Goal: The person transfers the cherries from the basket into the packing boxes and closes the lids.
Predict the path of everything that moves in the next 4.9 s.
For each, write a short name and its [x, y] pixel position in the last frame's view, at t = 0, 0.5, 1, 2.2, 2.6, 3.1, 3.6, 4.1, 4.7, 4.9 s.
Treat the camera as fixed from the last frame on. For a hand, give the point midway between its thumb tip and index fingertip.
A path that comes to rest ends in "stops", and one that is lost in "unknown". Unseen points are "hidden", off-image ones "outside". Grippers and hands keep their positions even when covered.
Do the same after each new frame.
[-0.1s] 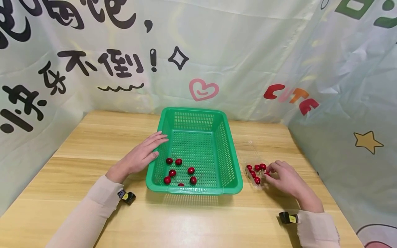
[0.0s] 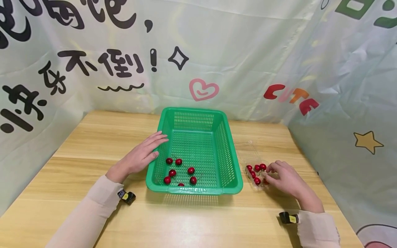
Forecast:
right hand: [271, 176] [267, 172] [263, 164] [231, 145] [218, 137] [202, 133] [186, 136] [178, 141] [177, 153] [178, 156]

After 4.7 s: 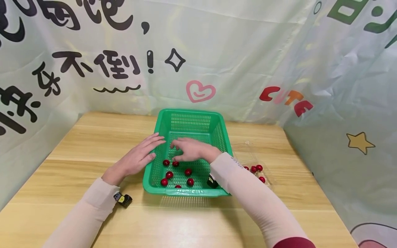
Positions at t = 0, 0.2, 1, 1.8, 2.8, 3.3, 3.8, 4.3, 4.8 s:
red cherry: [176, 163] [176, 163] [175, 162] [177, 157] [175, 152] [175, 148] [176, 145] [179, 142] [185, 142]
right hand: [174, 155] [175, 158] [176, 163] [179, 160] [177, 154] [178, 152] [178, 149] [182, 145] [188, 145]

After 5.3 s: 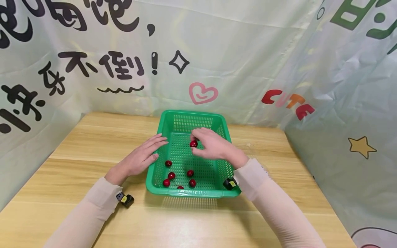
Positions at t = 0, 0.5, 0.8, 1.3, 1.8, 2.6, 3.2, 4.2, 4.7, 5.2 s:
red cherry: [194, 143] [195, 141] [201, 139] [218, 137] [228, 142] [246, 149] [258, 164] [263, 179] [260, 181] [260, 181]
right hand: [197, 147] [200, 145] [205, 143] [221, 141] [232, 145] [249, 154] [261, 169] [266, 182] [263, 175] [252, 164]

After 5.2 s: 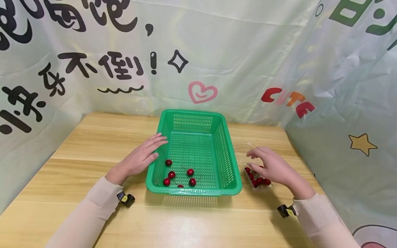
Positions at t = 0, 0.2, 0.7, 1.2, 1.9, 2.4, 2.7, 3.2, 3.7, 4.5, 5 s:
red cherry: [168, 163] [168, 163] [168, 163] [168, 163] [168, 163] [168, 163] [168, 163] [168, 163] [168, 163] [167, 156] [177, 148]
right hand: [251, 162] [244, 158] [227, 149] [207, 137] [182, 138] [171, 146] [171, 150] [170, 159] [171, 164] [171, 159] [180, 151]

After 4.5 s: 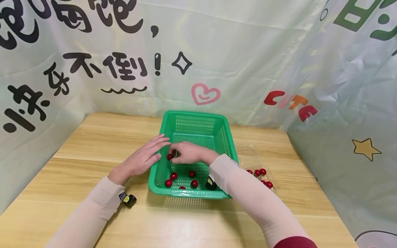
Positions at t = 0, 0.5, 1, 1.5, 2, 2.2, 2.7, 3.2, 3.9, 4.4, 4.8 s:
red cherry: [170, 157] [179, 149] [189, 147] [197, 138] [214, 139] [224, 140] [245, 152] [262, 167] [261, 179] stops
right hand: [174, 160] [182, 153] [193, 150] [202, 142] [218, 142] [227, 144] [249, 156] [266, 170] [267, 179] [261, 171] [244, 161]

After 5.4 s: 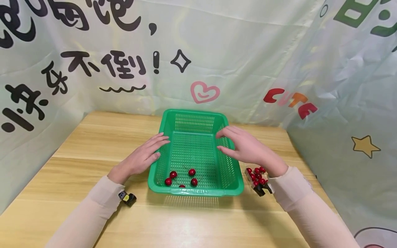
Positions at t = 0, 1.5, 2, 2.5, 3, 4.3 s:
red cherry: [192, 172] [192, 172] [192, 172] [192, 172] [191, 170] [181, 150]
right hand: [220, 145] [182, 147] [182, 165] [186, 173] [193, 175] [182, 153]

